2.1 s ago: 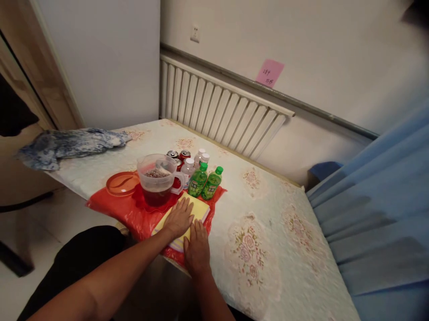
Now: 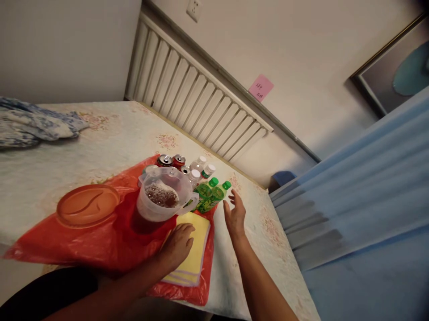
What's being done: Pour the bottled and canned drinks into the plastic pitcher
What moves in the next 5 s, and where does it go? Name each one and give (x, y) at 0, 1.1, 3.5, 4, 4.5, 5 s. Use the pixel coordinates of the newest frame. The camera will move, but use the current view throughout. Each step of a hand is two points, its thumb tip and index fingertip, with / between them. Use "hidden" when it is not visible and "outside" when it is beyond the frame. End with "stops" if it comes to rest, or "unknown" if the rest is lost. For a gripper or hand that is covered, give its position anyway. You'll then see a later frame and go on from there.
green plastic bottle: (214, 197) (212, 227) (203, 247) (204, 248) (201, 250) (202, 260)
green bottle cap: (227, 185) (235, 208) hidden hidden hidden hidden
left hand: (188, 238)/(195, 230) (199, 248)/(200, 216) (189, 273)/(199, 239) (188, 276)/(197, 240) (184, 285)/(194, 246) (176, 300)/(193, 256)
right hand: (226, 200)/(231, 189) (230, 211)/(228, 200) unknown

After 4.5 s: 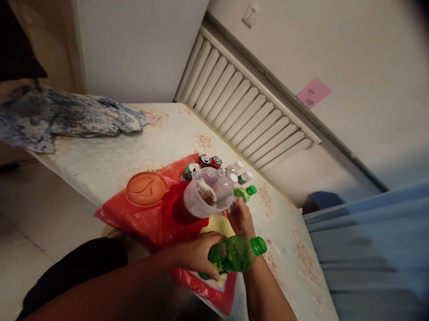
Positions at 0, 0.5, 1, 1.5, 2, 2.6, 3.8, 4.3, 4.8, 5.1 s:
green plastic bottle: (234, 254) (236, 264) (234, 243) (220, 208) (212, 201) (207, 199) stops
clear plastic pitcher: (204, 195) (212, 189) (265, 187) (283, 201) (273, 225) (262, 229) (259, 225) stops
left hand: (218, 283)/(229, 248) (214, 296)/(228, 259) (216, 274)/(233, 234) (208, 230)/(219, 206) (199, 217)/(208, 199) (197, 215)/(204, 199) stops
right hand: (240, 196)/(229, 209) (248, 187)/(250, 202) (321, 189)/(327, 209) (342, 200)/(353, 223) (325, 209)/(333, 233) (308, 204)/(316, 227) (295, 193)/(304, 219) (293, 190)/(303, 215) stops

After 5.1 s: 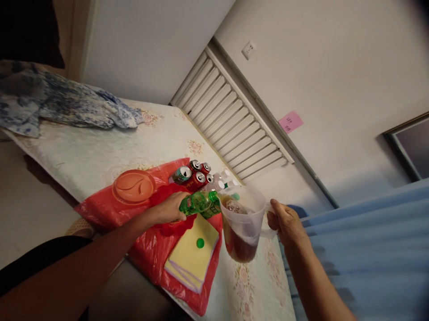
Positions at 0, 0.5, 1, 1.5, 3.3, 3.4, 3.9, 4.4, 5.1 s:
green plastic bottle: (196, 202) (196, 203) (196, 203) (197, 204) (196, 205) (197, 203) (192, 184) (176, 169) (173, 169)
clear plastic pitcher: (242, 225) (242, 225) (242, 226) (243, 226) (239, 227) (237, 227) (222, 207) (202, 194) (195, 196)
left hand: (182, 217)/(192, 202) (182, 216)/(192, 202) (182, 216)/(192, 202) (181, 216)/(192, 202) (181, 217)/(192, 205) (182, 217)/(192, 205) (186, 200)/(187, 181) (176, 185)/(169, 169) (176, 185)/(168, 171)
right hand: (270, 198)/(277, 219) (270, 198)/(278, 220) (270, 198)/(278, 219) (270, 198)/(278, 219) (268, 204)/(273, 224) (269, 206)/(275, 227) (263, 206)/(263, 222) (234, 201)/(230, 215) (230, 209)/(219, 211)

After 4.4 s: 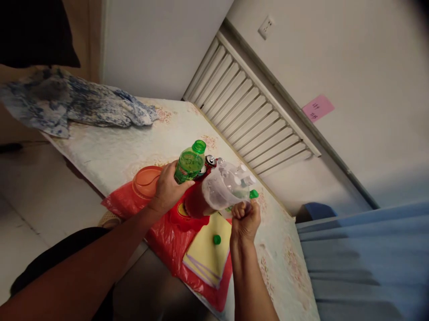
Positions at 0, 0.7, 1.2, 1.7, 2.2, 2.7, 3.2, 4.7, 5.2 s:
green plastic bottle: (190, 164) (187, 165) (187, 170) (228, 241) (235, 241) (237, 243) (237, 244) (237, 243) (239, 249)
green bottle cap: (217, 239) (217, 239) (218, 240) (242, 242) (278, 245) (277, 240) (273, 243) (264, 237) (267, 245)
left hand: (191, 180)/(183, 164) (190, 180)/(182, 166) (190, 189)/(181, 173) (218, 260)/(224, 230) (222, 256)/(230, 233) (224, 256)/(232, 232) (223, 257)/(231, 233) (224, 257)/(231, 234) (223, 260)/(234, 237)
right hand: (253, 198)/(248, 213) (247, 207)/(235, 208) (215, 240)/(220, 230) (222, 240)/(224, 235) (271, 249)/(269, 235) (270, 244)/(268, 234) (267, 244)/(264, 237) (277, 237)/(271, 233) (232, 257)/(242, 241)

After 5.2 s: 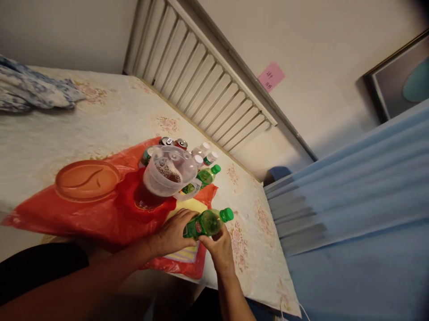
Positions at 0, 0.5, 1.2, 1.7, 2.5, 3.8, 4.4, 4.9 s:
green plastic bottle: (206, 225) (237, 209) (230, 192) stops
green bottle cap: (229, 214) (265, 199) (247, 182) (245, 183) (246, 184) (245, 180) stops
left hand: (193, 239)/(200, 216) (190, 239)/(199, 218) (192, 238)/(198, 225) (190, 238)/(197, 225) (187, 238)/(196, 229) stops
right hand: (197, 235)/(207, 217) (236, 210)/(241, 204) (229, 191)/(234, 188) (225, 196)/(230, 192) (217, 197)/(222, 196) stops

